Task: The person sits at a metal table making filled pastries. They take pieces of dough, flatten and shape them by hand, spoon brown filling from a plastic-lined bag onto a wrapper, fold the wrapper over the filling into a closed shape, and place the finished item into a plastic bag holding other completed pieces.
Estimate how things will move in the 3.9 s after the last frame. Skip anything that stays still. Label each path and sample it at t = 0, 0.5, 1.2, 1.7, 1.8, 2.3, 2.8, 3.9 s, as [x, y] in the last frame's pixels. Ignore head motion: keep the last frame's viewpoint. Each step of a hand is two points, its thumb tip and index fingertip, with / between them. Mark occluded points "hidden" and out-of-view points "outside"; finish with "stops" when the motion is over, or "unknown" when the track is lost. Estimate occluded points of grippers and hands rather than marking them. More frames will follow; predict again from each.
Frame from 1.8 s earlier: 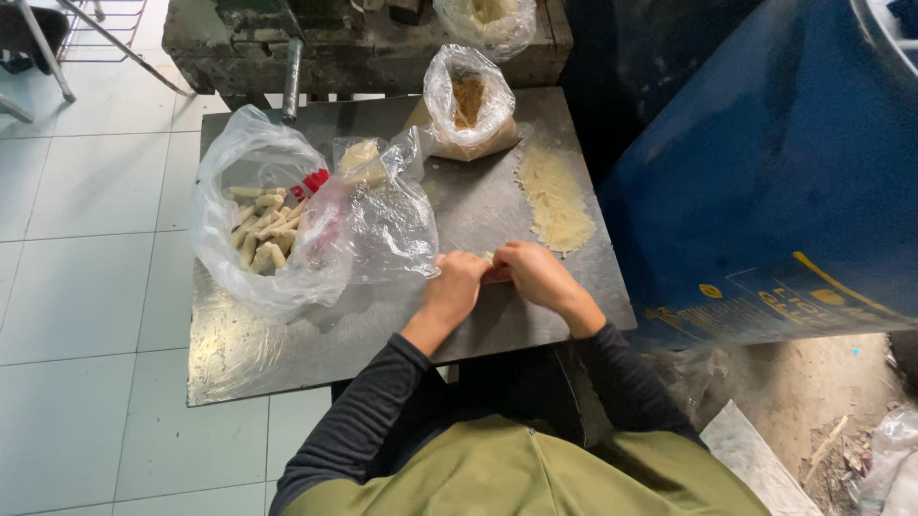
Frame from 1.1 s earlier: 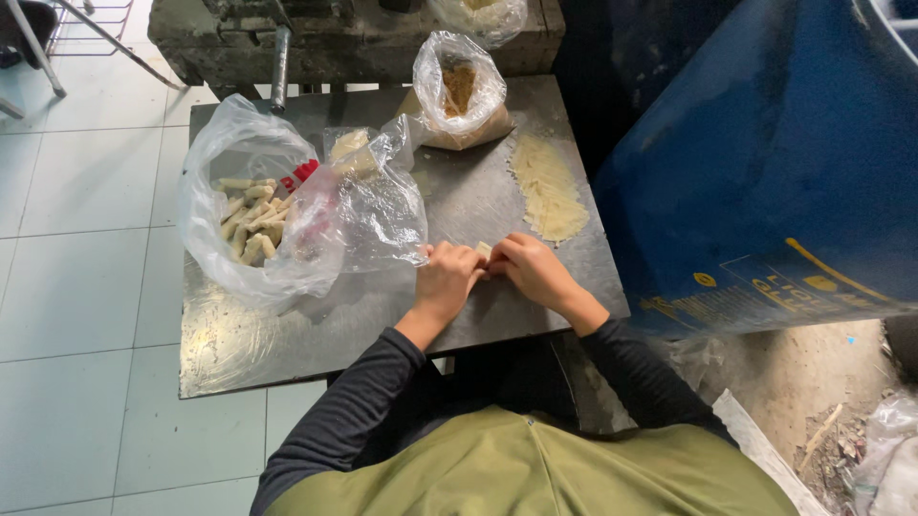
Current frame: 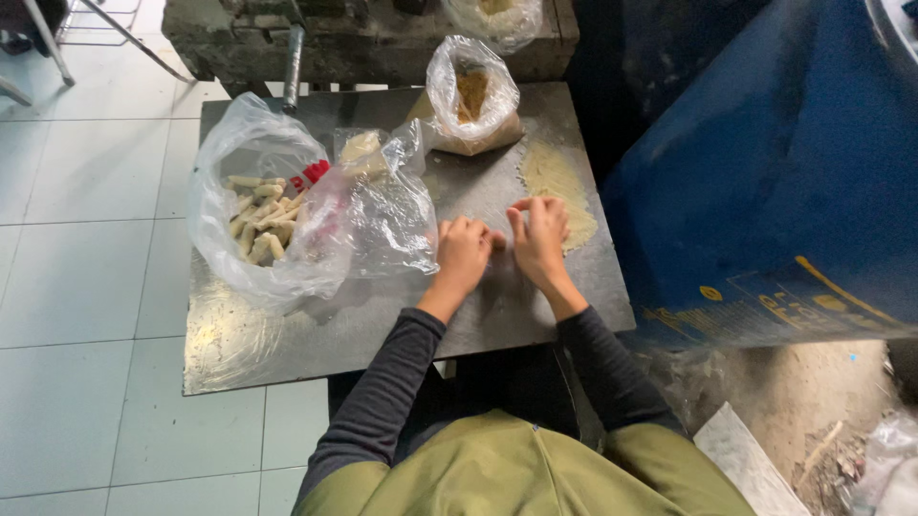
pale dough wrapper: [491, 239] [279, 149] hidden hidden hidden hidden hidden hidden
pale dough wrapper: hidden hidden [542, 212] [509, 252] stops
left hand: [488, 233]/[485, 229] [270, 164]/[265, 173] [495, 230]/[496, 229] [493, 254]/[483, 245] stops
right hand: [511, 214]/[517, 209] [579, 218]/[582, 210] [533, 230]/[534, 225] [470, 119]/[477, 96] [469, 136]/[473, 103] [485, 131]/[484, 115] [480, 115]/[481, 103] [487, 106]/[485, 96]

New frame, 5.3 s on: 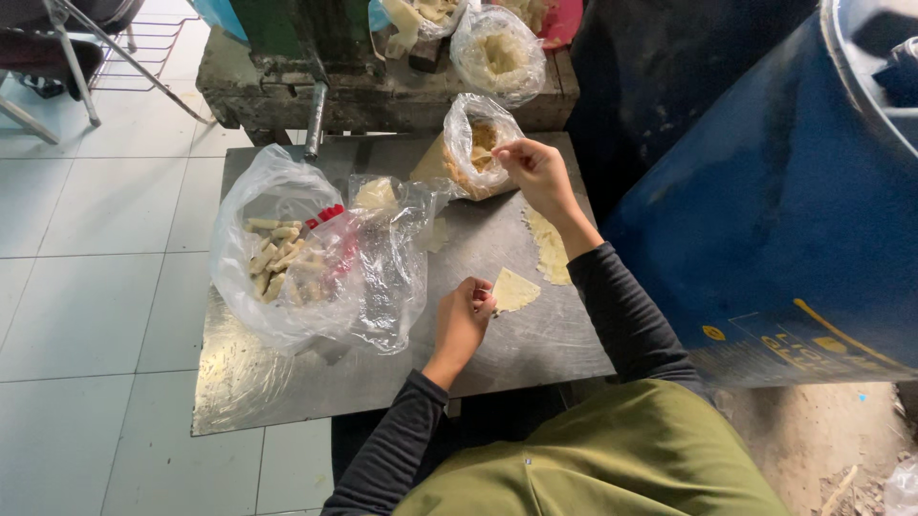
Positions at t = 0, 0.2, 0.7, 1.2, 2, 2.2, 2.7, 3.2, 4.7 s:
small spoon: [492, 155] [493, 152] [487, 147] [501, 149] [515, 295] [513, 310] [516, 153] hidden hidden
left hand: [493, 298]/[487, 287] [493, 299]/[487, 287] [493, 299]/[489, 288] [492, 298]/[488, 286] [480, 295]/[474, 282] [480, 293]/[475, 283] [492, 293]/[485, 283] [497, 316]/[495, 312] [496, 292]/[487, 290]
right hand: [499, 154]/[494, 153] [498, 155]/[492, 149] [495, 140]/[487, 137] [545, 139]/[529, 142] [548, 302]/[537, 297] [545, 332]/[528, 323] [539, 177]/[532, 159] [524, 305]/[534, 299] [503, 292]/[516, 286]

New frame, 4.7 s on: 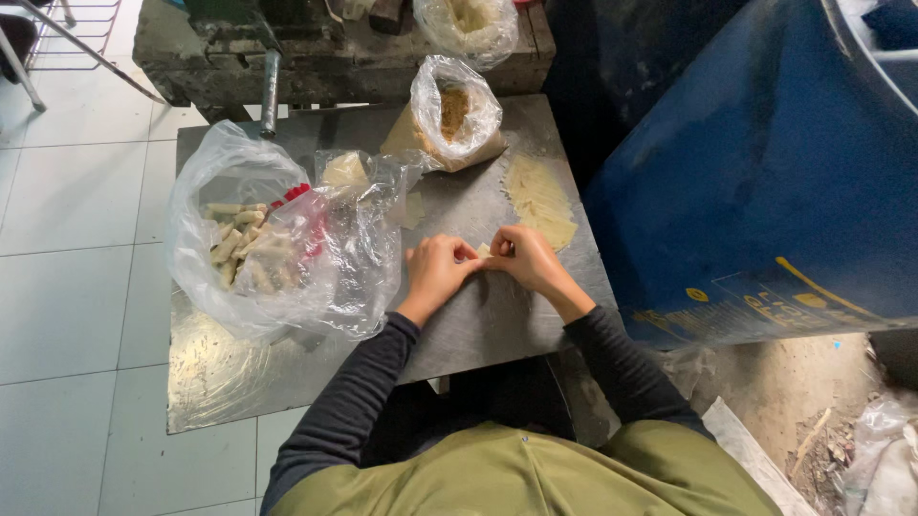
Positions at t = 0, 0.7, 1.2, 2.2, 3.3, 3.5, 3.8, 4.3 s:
pale dough wrapper: [485, 252] [483, 256] [476, 239] [303, 243] hidden hidden hidden hidden
pale dough wrapper: hidden hidden hidden hidden [524, 245] [480, 272] [466, 283] [463, 278]
left hand: [480, 266]/[471, 265] [479, 271]/[477, 263] [477, 272]/[453, 240] [338, 288]/[298, 266] [510, 235]/[507, 232] [456, 269]/[453, 266] [450, 291]/[434, 277] [445, 272]/[442, 264]
right hand: [487, 266]/[500, 259] [497, 263]/[497, 258] [480, 245]/[483, 230] [312, 236]/[304, 220] [552, 217]/[548, 215] [556, 232]/[557, 228] [553, 248]/[548, 235] [560, 222]/[564, 217]

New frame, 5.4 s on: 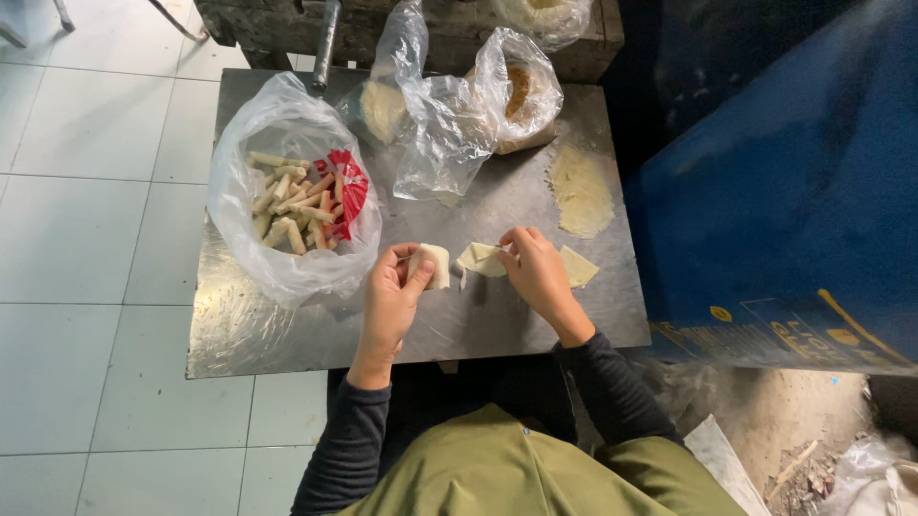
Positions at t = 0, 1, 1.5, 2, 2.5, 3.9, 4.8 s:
pale dough wrapper: [432, 265] [461, 276] [491, 229] [481, 254] stops
clear plastic bag of wrappers: [417, 118] [417, 118] [417, 118] [417, 118] [417, 118] [397, 115] [398, 126]
bag of brown filling: [515, 92] [515, 92] [515, 92] [515, 92] [515, 92] [495, 98] [491, 109]
left hand: [428, 260]/[426, 248] [461, 270]/[461, 260] [473, 233]/[471, 222] [468, 262]/[458, 249] [462, 261]/[451, 250] [485, 151]/[440, 125] [468, 161]/[445, 143]
right hand: [500, 252]/[505, 240] [507, 222]/[500, 215] [503, 223]/[502, 218] [491, 250]/[492, 238] [501, 132]/[515, 105] [487, 140]/[483, 116] [488, 71]/[495, 63]

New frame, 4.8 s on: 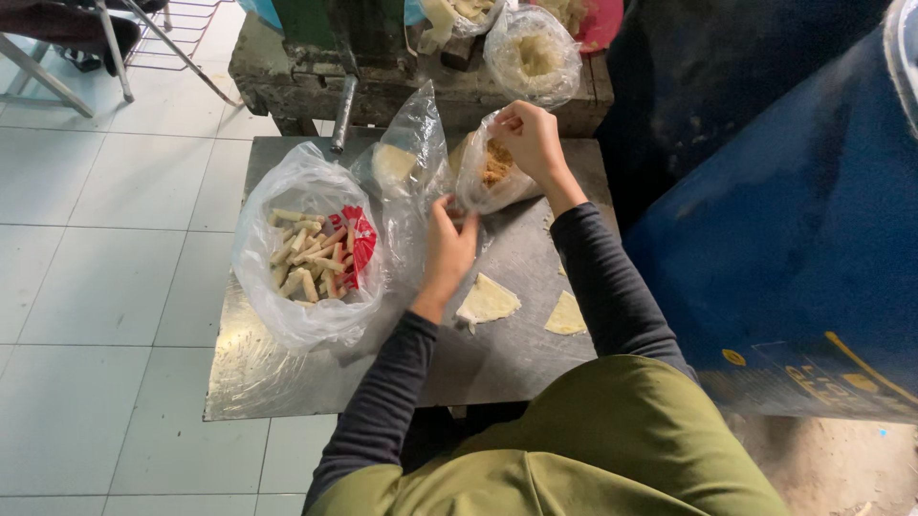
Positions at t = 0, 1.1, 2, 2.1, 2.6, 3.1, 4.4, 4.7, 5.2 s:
small spoon: hidden [510, 151] [531, 255] [521, 279] [493, 309] [548, 178] hidden hidden hidden
clear plastic bag of wrappers: [409, 179] [422, 192] stops
left hand: [476, 209]/[455, 192] [466, 303]/[458, 298] [472, 309]/[452, 307] [472, 314]/[450, 309] [462, 309]/[448, 306] [469, 296]/[465, 288] [484, 325]/[486, 312] stops
right hand: [494, 127]/[500, 120] [533, 130]/[521, 137] [579, 235]/[563, 242] [565, 260]/[546, 265] [528, 325]/[510, 315] [571, 197]/[564, 185] [511, 304]/[518, 299] [503, 311]/[517, 281] [519, 299]/[524, 294]

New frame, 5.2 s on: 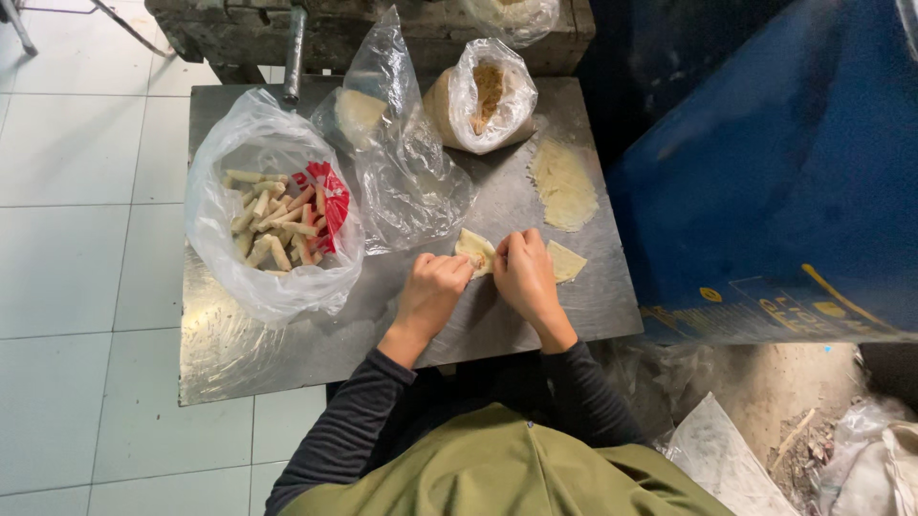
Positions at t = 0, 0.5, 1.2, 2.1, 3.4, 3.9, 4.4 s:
pale dough wrapper: [475, 252] [474, 248] [462, 235] [462, 232] [479, 249] [328, 185] hidden
left hand: [465, 276]/[469, 272] [466, 277]/[469, 276] [456, 245]/[462, 237] [460, 238]/[460, 239] [486, 247]/[472, 243] [339, 187]/[308, 193] [500, 281]/[492, 267]
right hand: [500, 255]/[505, 248] [490, 273]/[487, 249] [475, 243]/[475, 239] [478, 244]/[476, 240] [507, 221]/[516, 214] [553, 262]/[548, 257] [562, 264]/[557, 259]

